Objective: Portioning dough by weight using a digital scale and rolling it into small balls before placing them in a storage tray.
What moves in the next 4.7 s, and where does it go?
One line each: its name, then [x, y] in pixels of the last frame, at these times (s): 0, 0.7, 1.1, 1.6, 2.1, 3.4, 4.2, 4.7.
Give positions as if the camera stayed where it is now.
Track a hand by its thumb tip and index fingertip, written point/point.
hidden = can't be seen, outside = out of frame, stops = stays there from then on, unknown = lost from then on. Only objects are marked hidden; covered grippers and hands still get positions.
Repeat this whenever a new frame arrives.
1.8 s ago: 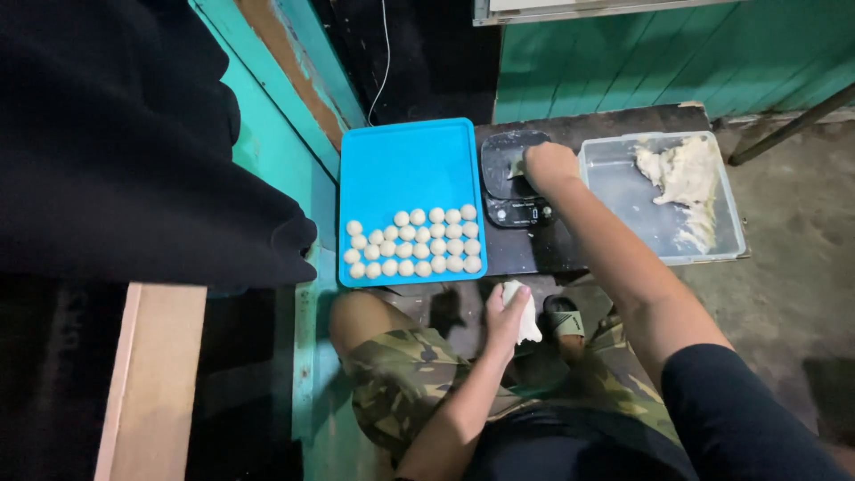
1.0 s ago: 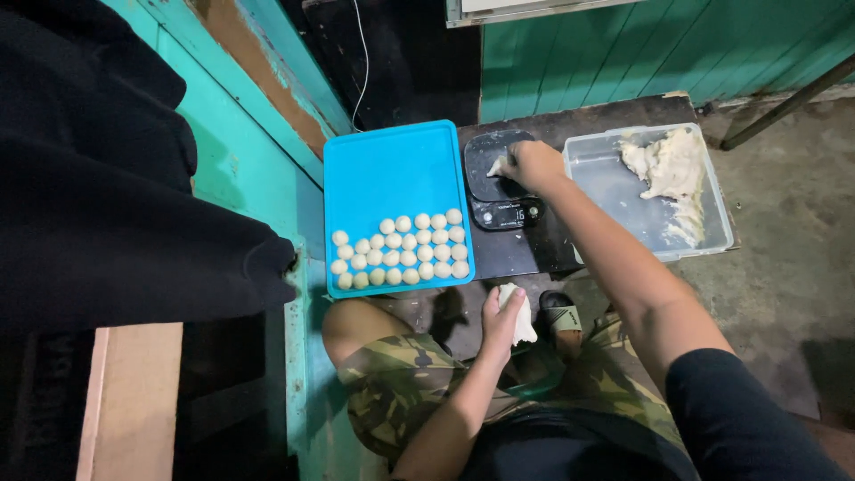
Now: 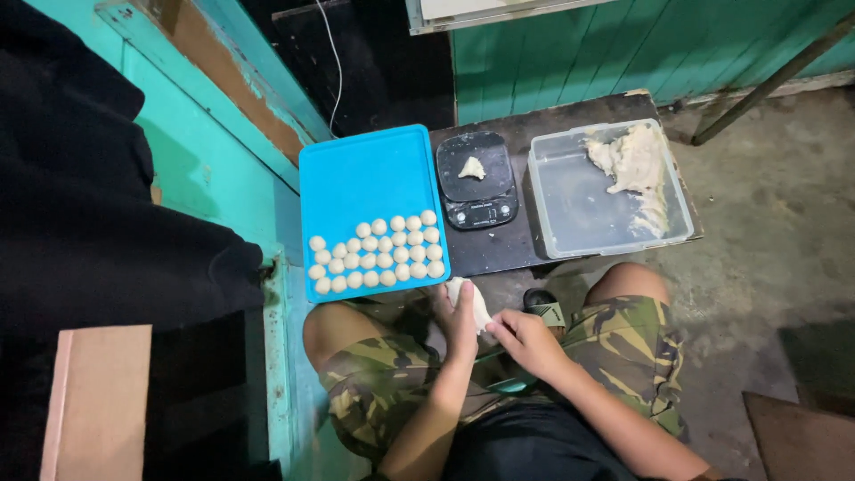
fist-sized dough lump: [472, 305] [485, 306] [485, 304] [480, 302] [486, 302] [577, 259] [571, 216] [571, 216]
left hand: [466, 281]/[452, 276] [478, 284]/[465, 278] [479, 281]/[475, 284] [474, 280]/[469, 282] [485, 282]/[478, 285] [509, 294]/[493, 263] [519, 307]/[514, 310] [512, 300]/[513, 301]
right hand: [493, 325]/[492, 331] [480, 166]/[489, 170] [487, 156]/[498, 175] [492, 322]/[496, 317] [535, 251]/[516, 262] [572, 263]/[588, 244] [479, 182]/[480, 151] [465, 158]/[469, 156]

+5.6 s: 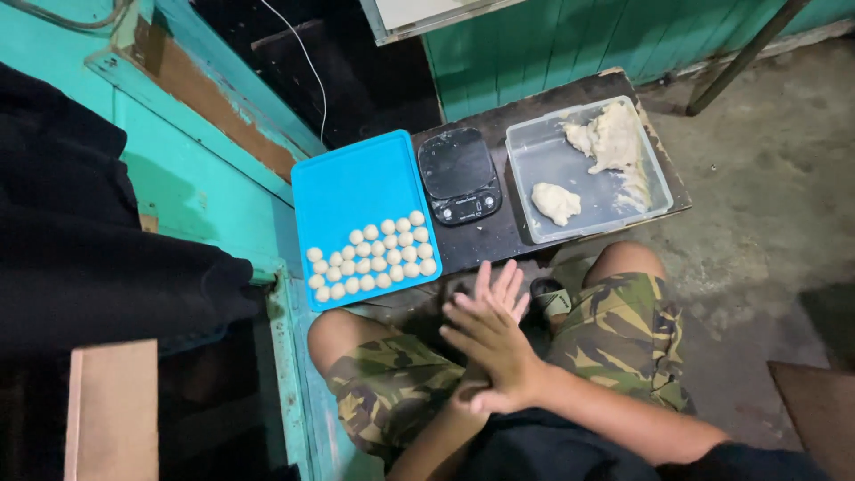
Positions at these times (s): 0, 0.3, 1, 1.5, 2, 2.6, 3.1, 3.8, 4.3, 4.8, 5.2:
small dough portion: hidden hidden hidden hidden hidden hidden hidden hidden [457, 323] [413, 289] [381, 264]
left hand: [478, 293]/[495, 265] [462, 310]/[507, 276] [473, 324]/[516, 286] [460, 343]/[489, 309] [486, 328]/[456, 336] [466, 330]/[498, 289] [464, 309]/[498, 298] [474, 304]/[495, 295] [447, 298]/[454, 307] [337, 225]/[341, 223] [351, 226]/[344, 227]
right hand: [472, 394]/[446, 322] [487, 355]/[480, 279] [535, 381]/[511, 311] [521, 425]/[499, 356] [490, 398]/[477, 350] [473, 413]/[448, 364] [471, 373]/[463, 329] [481, 359]/[466, 327] [512, 324]/[502, 301] [509, 306]/[505, 300] [550, 256]/[553, 249]

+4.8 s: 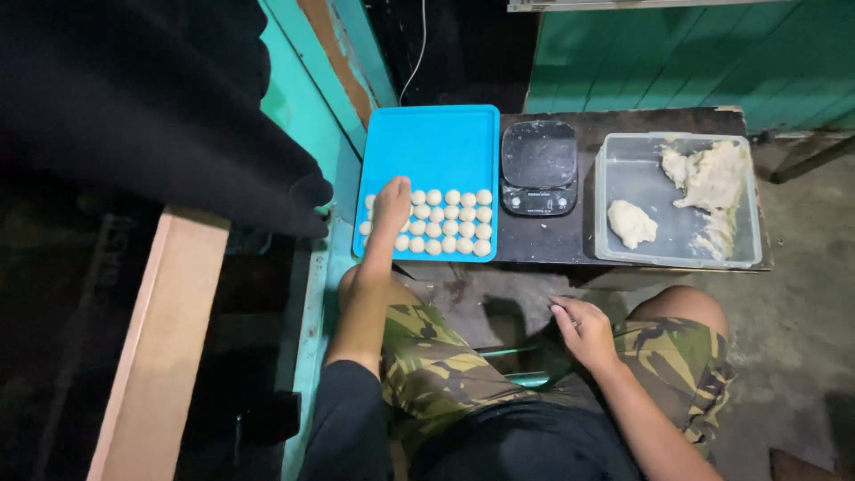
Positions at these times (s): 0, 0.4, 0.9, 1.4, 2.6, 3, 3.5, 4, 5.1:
fist-sized dough lump: [631, 223] [631, 223] [623, 218] [640, 179] [631, 197] [636, 203] [641, 211] [642, 210] [627, 182]
small dough portion: [461, 265] [436, 233] [406, 195] stops
left hand: [405, 182]/[407, 180] [418, 186]/[411, 185] [633, 272]/[640, 243] [628, 286]/[637, 245] [621, 177]/[620, 186] [622, 204]/[644, 183] [630, 214]/[644, 182] [637, 202]/[649, 178] [656, 204]/[673, 168]
right hand: [555, 308]/[552, 302] [619, 272]/[624, 265] [623, 238]/[642, 217] [651, 211]/[652, 194] [644, 208]/[644, 206] [649, 221]/[672, 208] [666, 224]/[663, 227] [646, 216]/[647, 211] [709, 198]/[703, 190]

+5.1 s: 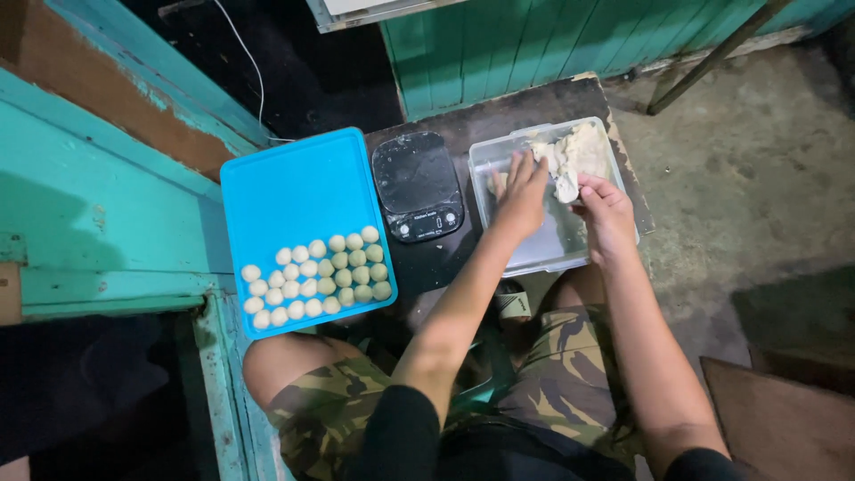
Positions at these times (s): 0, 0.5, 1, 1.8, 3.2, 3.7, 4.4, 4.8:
small dough portion: [566, 186] [498, 200] [424, 179] [414, 185] stops
left hand: [537, 200]/[544, 158] [503, 201]/[494, 190] [426, 183]/[422, 172] [518, 219]/[528, 192] [437, 193]/[444, 187] [437, 420]/[448, 436] [519, 213]/[529, 193] [519, 217]/[530, 196]
right hand: [581, 188]/[574, 180] [549, 203]/[549, 196] [538, 216]/[546, 202] [535, 212]/[541, 216] [531, 217]/[558, 182] [533, 219]/[554, 190] [537, 211]/[544, 209] [535, 215]/[539, 220]

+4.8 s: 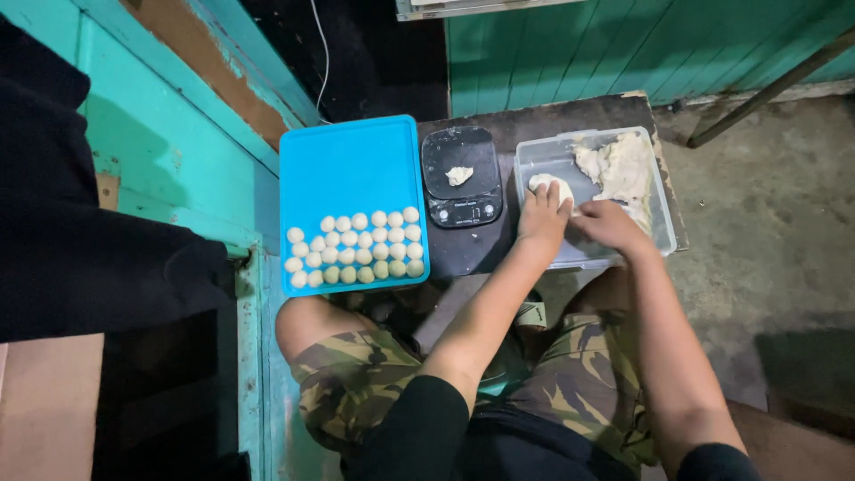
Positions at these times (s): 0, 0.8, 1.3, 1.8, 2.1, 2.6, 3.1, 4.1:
small dough portion: [458, 175] [458, 175] [458, 175] [458, 175] [458, 175] [461, 168] [462, 190] [482, 366]
left hand: [556, 219]/[569, 201] [538, 192]/[535, 195] [471, 172]/[465, 160] [581, 248]/[569, 237] [575, 246]/[568, 244] [462, 184]/[457, 173] [458, 194]/[441, 181] [450, 323]/[483, 289]
right hand: [574, 216]/[576, 223] [583, 208]/[587, 198] [565, 213]/[590, 196] [562, 228]/[570, 223] [565, 225]/[573, 220] [565, 224]/[574, 220] [565, 220]/[577, 209] [476, 407]/[471, 315]

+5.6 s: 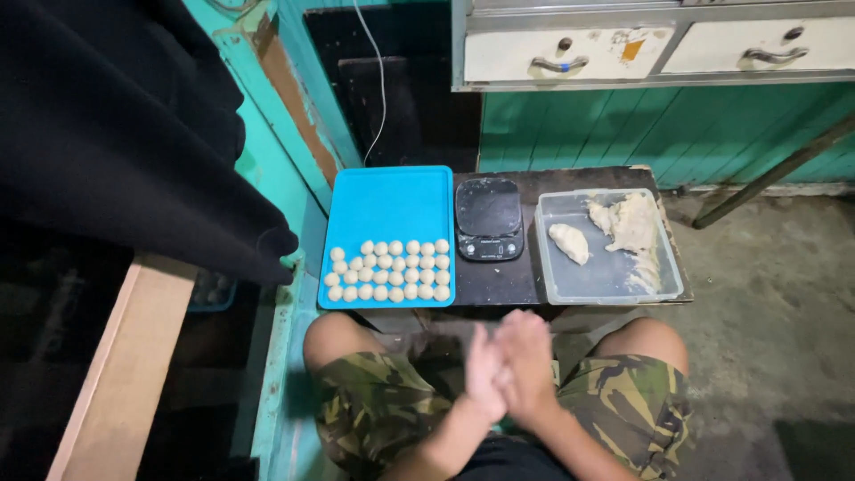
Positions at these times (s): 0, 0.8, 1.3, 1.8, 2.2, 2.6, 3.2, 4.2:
left hand: [486, 332]/[516, 333] [491, 330]/[505, 315] [478, 376]/[475, 344] [512, 408]/[530, 389] [484, 381]/[497, 332] [501, 390]/[512, 372] [491, 345]/[525, 328] [483, 350]/[513, 337]
right hand: [502, 383]/[505, 332] [468, 416]/[460, 359] [465, 386]/[472, 343] [484, 386]/[488, 329] [479, 400]/[479, 342] [497, 381]/[508, 320] [488, 385]/[499, 325] [467, 441]/[452, 369]

